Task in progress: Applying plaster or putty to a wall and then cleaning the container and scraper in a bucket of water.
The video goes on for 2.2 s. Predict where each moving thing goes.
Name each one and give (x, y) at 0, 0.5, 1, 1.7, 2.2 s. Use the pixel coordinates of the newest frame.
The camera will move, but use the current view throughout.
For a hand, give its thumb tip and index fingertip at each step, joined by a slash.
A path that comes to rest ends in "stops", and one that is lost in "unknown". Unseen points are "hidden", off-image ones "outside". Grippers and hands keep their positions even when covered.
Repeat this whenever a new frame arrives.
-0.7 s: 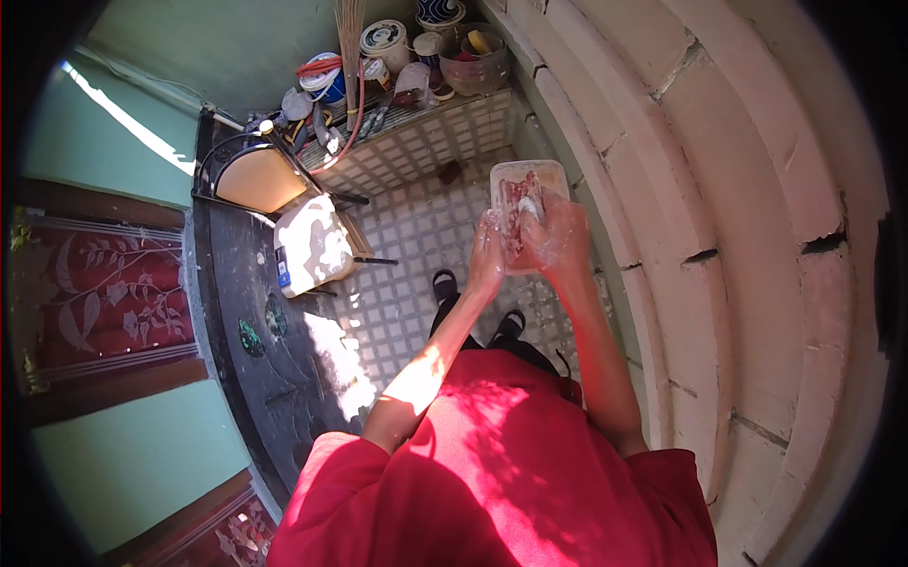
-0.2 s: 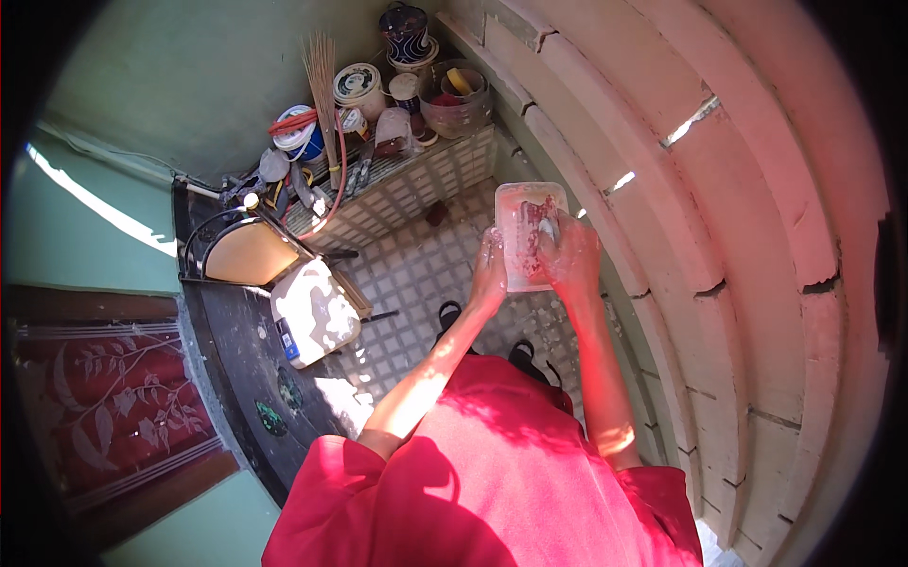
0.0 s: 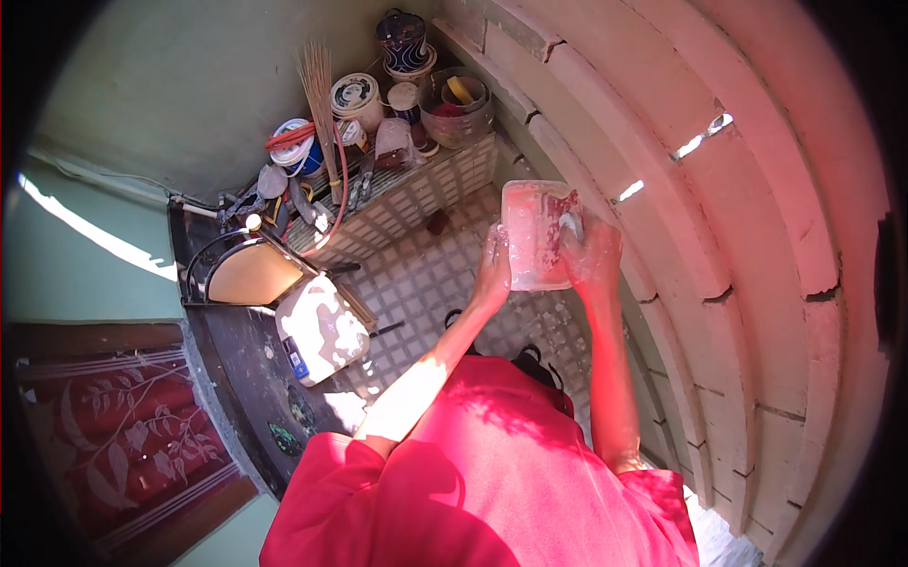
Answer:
rectangular plastic putty container: (538, 235) (509, 208) (509, 200) (543, 185) (555, 182)
red plaster-stained scraper: (560, 225) (536, 193) (543, 192) (529, 187) (567, 160)
left hand: (502, 234)/(505, 221) (470, 200)/(478, 195) (473, 193)/(483, 188) (512, 180)/(512, 176) (523, 175)/(528, 170)
right hand: (568, 229)/(573, 220) (537, 191)/(544, 190) (554, 190)/(555, 187) (540, 186)/(543, 178) (578, 158)/(576, 154)

